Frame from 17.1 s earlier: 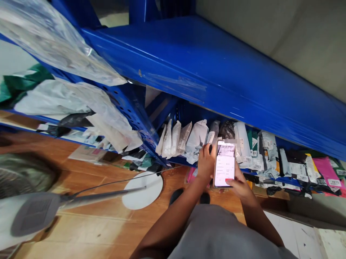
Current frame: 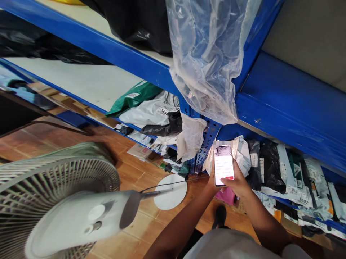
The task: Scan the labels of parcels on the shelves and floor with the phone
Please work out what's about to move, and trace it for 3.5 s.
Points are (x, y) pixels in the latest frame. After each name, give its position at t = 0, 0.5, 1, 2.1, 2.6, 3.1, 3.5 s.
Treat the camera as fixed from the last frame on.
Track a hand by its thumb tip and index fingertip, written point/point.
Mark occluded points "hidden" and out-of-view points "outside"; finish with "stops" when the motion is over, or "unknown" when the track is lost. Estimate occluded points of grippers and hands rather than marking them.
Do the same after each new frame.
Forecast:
smartphone: (224, 165) (224, 165) (239, 163) (245, 163) (263, 171) (249, 175) (246, 173)
white plastic parcel: (242, 155) (242, 155) (237, 144) (241, 143) (259, 158) stops
right hand: (219, 179)/(224, 157) (220, 180)/(225, 157) (240, 174)/(242, 156) (245, 177)/(247, 156) (265, 187)/(264, 163) (254, 191)/(250, 166) (251, 188)/(248, 163)

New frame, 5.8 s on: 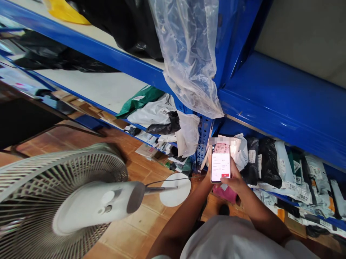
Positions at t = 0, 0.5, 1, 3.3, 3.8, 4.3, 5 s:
smartphone: (221, 163) (244, 170) (247, 168) (209, 170) (211, 172) (233, 176) (240, 180)
right hand: (219, 179)/(221, 155) (248, 187)/(244, 163) (251, 181)/(248, 161) (207, 184)/(211, 163) (211, 190)/(212, 163) (232, 193)/(235, 168) (243, 198)/(243, 170)

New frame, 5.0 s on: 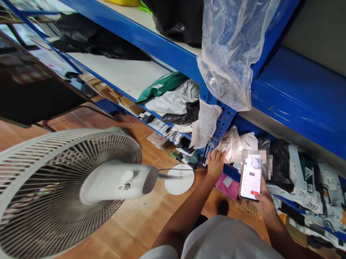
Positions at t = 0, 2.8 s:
smartphone: (251, 178) (241, 176)
left hand: (220, 159)/(226, 152) (227, 152)/(225, 144)
right hand: (253, 196)/(253, 168) (244, 197)/(242, 166)

